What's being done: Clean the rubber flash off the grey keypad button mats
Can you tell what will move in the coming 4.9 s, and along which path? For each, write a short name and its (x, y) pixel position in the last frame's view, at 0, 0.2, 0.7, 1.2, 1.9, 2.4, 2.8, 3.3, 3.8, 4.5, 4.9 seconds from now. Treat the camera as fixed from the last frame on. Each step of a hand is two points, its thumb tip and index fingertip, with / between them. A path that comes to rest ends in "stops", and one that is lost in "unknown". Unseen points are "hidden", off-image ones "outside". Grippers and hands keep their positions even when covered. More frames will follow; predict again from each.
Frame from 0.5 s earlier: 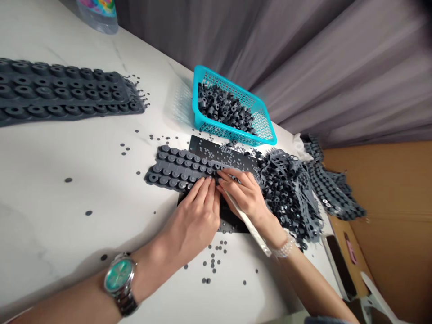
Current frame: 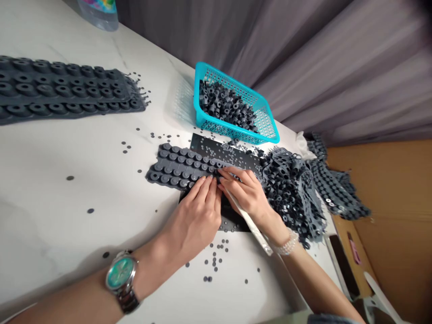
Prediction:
grey rubber keypad button mat: (204, 172) (204, 172) (205, 172) (209, 170) (209, 170) stops
white tweezers: (248, 221) (244, 220) (270, 193) (252, 211) (255, 194) (248, 198) (240, 203) (256, 191) (248, 205) (252, 197) (241, 202)
left hand: (215, 205)/(218, 185) (215, 206)/(218, 185) (222, 211)/(221, 185) (217, 203)/(216, 182) (220, 204)/(216, 181) (219, 204)/(216, 180) (220, 204)/(217, 180) (220, 206)/(218, 181) (222, 206)/(220, 181) stops
right hand: (225, 187)/(218, 185) (225, 186)/(216, 184) (253, 165)/(251, 161) (223, 180)/(218, 179) (241, 163)/(233, 162) (221, 172)/(216, 171) (223, 172)/(216, 172) (229, 164)/(225, 165) (225, 176)/(219, 174) (228, 169)/(222, 166) (218, 174)/(212, 172)

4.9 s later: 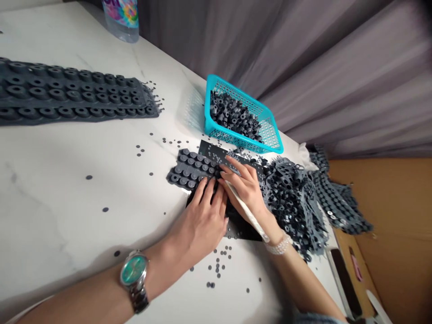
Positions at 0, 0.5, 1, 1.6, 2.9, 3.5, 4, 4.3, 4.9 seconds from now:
white tweezers: (246, 210) (256, 188) (243, 212) (254, 201) (238, 202) (242, 183) (233, 198) (227, 197) (232, 190)
left hand: (228, 215)/(225, 189) (228, 215)/(226, 188) (228, 215)/(225, 189) (229, 217)/(226, 189) (229, 217)/(224, 193) (229, 217)/(227, 190) (229, 219)/(223, 198) (229, 218)/(222, 199) (230, 219)/(225, 195)
right hand: (224, 180)/(218, 178) (243, 164)/(235, 165) (224, 182)/(217, 180) (230, 172)/(227, 171) (213, 174)/(208, 173) (222, 160)/(219, 158) (205, 172)/(200, 169) (209, 168)/(200, 168) (204, 165)/(200, 162)

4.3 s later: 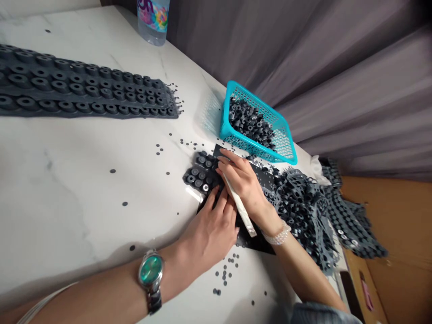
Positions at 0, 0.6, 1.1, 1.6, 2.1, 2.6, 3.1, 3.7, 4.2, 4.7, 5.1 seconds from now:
white tweezers: (239, 203) (245, 197) (231, 192) (244, 190) (233, 193) (253, 179) (267, 229) (260, 229) (278, 219) (257, 231) (273, 206)
left hand: (238, 225)/(232, 205) (239, 226)/(235, 202) (239, 227)/(233, 206) (240, 228)/(236, 200) (240, 227)/(234, 206) (240, 227)/(238, 199) stops
right hand: (222, 172)/(214, 171) (218, 169)/(214, 166) (216, 165)/(208, 165) (214, 163)/(209, 160) (209, 166)/(202, 165) (223, 153)/(219, 150) (240, 196)/(235, 194) (237, 196)/(230, 192) (252, 184)/(248, 181) (238, 196)/(232, 195) (256, 178)/(252, 176)

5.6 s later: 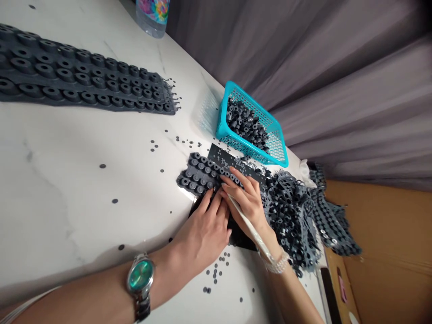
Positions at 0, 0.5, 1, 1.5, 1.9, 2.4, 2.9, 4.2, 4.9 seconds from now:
white tweezers: (250, 227) (262, 201) (245, 219) (256, 205) (243, 216) (246, 214) (239, 217) (230, 179) (229, 202)
right hand: (227, 193)/(222, 191) (245, 174)/(241, 171) (221, 189)/(214, 186) (232, 173)/(227, 167) (215, 185)/(209, 180) (219, 181)/(211, 175) (216, 185)/(207, 179) (210, 155)/(201, 150) (204, 177)/(193, 171)

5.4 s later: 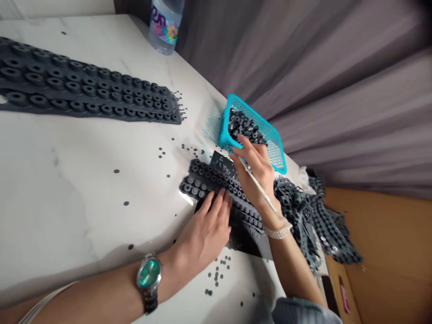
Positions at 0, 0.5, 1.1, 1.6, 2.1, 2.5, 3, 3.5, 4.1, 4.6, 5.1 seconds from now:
grey rubber keypad button mat: (225, 192) (220, 185) (209, 183) stops
white tweezers: (260, 188) (302, 258) (271, 260) (266, 256) (279, 270) (273, 273) (284, 277) (263, 271) (272, 264) (278, 242) (269, 273)
left hand: (229, 223)/(231, 198) (223, 209)/(229, 193) (247, 244)/(250, 221) (247, 244)/(252, 221) (250, 251)/(255, 227) (248, 252)/(252, 230) (249, 252)/(253, 230) (248, 252)/(253, 229) (249, 253)/(249, 228) (250, 256)/(249, 229) (249, 257)/(248, 229)
right hand: (235, 157)/(231, 152) (283, 222)/(279, 218) (257, 225)/(255, 219) (260, 219)/(255, 213) (263, 229)/(261, 226) (257, 232)/(255, 229) (267, 230)/(265, 227) (262, 228)/(256, 222) (256, 224)/(253, 220) (272, 215)/(267, 210) (253, 231)/(251, 227)

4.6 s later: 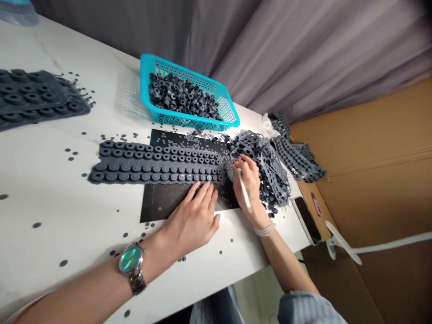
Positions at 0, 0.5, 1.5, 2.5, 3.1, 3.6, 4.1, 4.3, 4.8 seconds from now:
grey rubber keypad button mat: (162, 165) (162, 165) (178, 166) stops
white tweezers: (244, 190) (238, 219) (249, 209) (242, 204) (241, 188) (244, 211) (240, 213) (236, 208) (242, 212)
left hand: (220, 213)/(217, 191) (219, 214)/(216, 192) (216, 206)/(212, 179) (214, 204)/(212, 178) stops
right hand: (234, 170)/(230, 167) (219, 191)/(214, 189) (230, 182)/(227, 179) (224, 178)/(221, 176) (236, 167)/(231, 166) (225, 183)/(221, 182) (223, 185)/(219, 183) (232, 179)/(226, 178) (225, 183)/(221, 182)

